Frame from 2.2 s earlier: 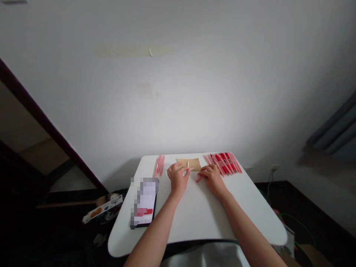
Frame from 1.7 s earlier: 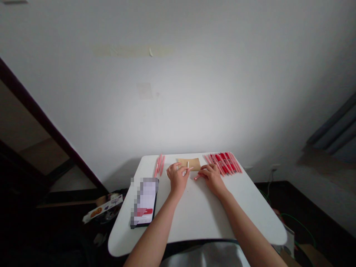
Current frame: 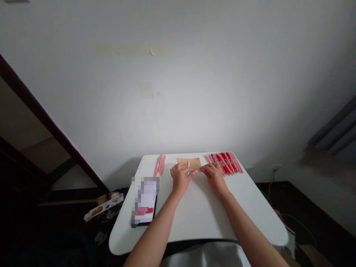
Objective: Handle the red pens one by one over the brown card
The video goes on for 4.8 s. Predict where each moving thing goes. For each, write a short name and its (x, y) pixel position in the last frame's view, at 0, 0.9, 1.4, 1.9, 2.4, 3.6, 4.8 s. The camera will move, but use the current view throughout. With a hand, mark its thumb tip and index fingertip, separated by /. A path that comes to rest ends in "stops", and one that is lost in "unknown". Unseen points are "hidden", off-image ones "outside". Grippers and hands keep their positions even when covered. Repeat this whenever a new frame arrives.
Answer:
translucent red pen barrel: (198, 171) (200, 169) (202, 166) (200, 169) (200, 175) (203, 165) (199, 174)
left hand: (194, 173)/(193, 171) (190, 170)/(189, 168) (189, 171)/(188, 169) (188, 171)/(187, 169) (186, 172)/(186, 169) (186, 171)/(186, 169) (188, 174)/(187, 173)

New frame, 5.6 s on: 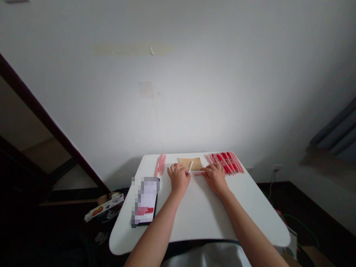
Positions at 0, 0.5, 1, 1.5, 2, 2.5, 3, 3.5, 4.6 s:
thin white pen refill: (191, 167) (194, 166) (196, 171) (197, 172) (197, 172) (197, 169) (199, 169) (199, 169) (196, 170)
left hand: (187, 174)/(188, 175) (190, 172)/(190, 173) (194, 173)/(194, 174) (193, 173)/(194, 172) (193, 172)/(193, 172) (188, 174)/(187, 173) (187, 174)/(188, 173) (187, 174)/(188, 174) (189, 171)/(190, 172)

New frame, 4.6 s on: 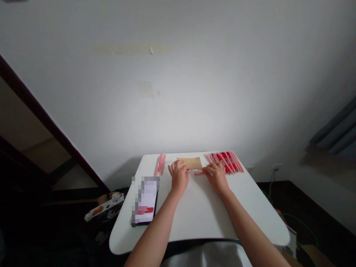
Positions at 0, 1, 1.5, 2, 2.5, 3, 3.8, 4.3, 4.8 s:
left hand: (188, 171)/(190, 171) (191, 173)/(192, 173) (191, 172)/(191, 168) (190, 171)/(190, 170) (190, 172)/(191, 170) (183, 170)/(182, 170) (190, 169)/(188, 169) stops

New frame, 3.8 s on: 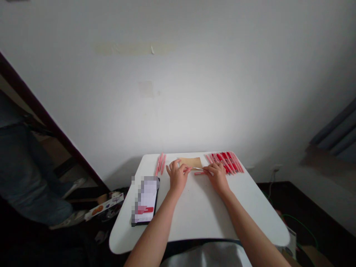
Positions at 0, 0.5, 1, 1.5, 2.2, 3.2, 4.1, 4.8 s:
translucent red pen barrel: (200, 174) (200, 174) (200, 174) (200, 174) (200, 174) (200, 174) (200, 174) (207, 165)

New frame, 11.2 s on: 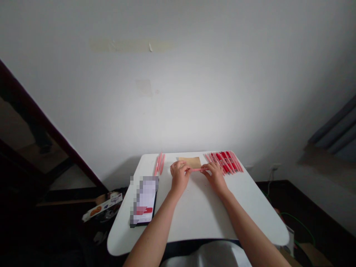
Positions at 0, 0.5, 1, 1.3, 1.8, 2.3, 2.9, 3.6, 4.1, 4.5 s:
translucent red pen barrel: (196, 170) (196, 170) (198, 168) (198, 169) (198, 169) (198, 167) (198, 167) (198, 167) (206, 165) (218, 165)
translucent red pen grip section: (189, 170) (189, 170) (188, 169) (188, 170) (188, 169) (188, 169) (188, 169) (188, 168) (195, 170) (209, 173)
right hand: (202, 170)/(201, 169) (202, 169)/(201, 170) (204, 168)/(204, 166) (204, 168)/(204, 168) (204, 168)/(203, 170) (205, 168)/(204, 166) (205, 168)/(204, 166) (206, 167)/(204, 165) (212, 162)/(210, 163) (224, 158)/(220, 161)

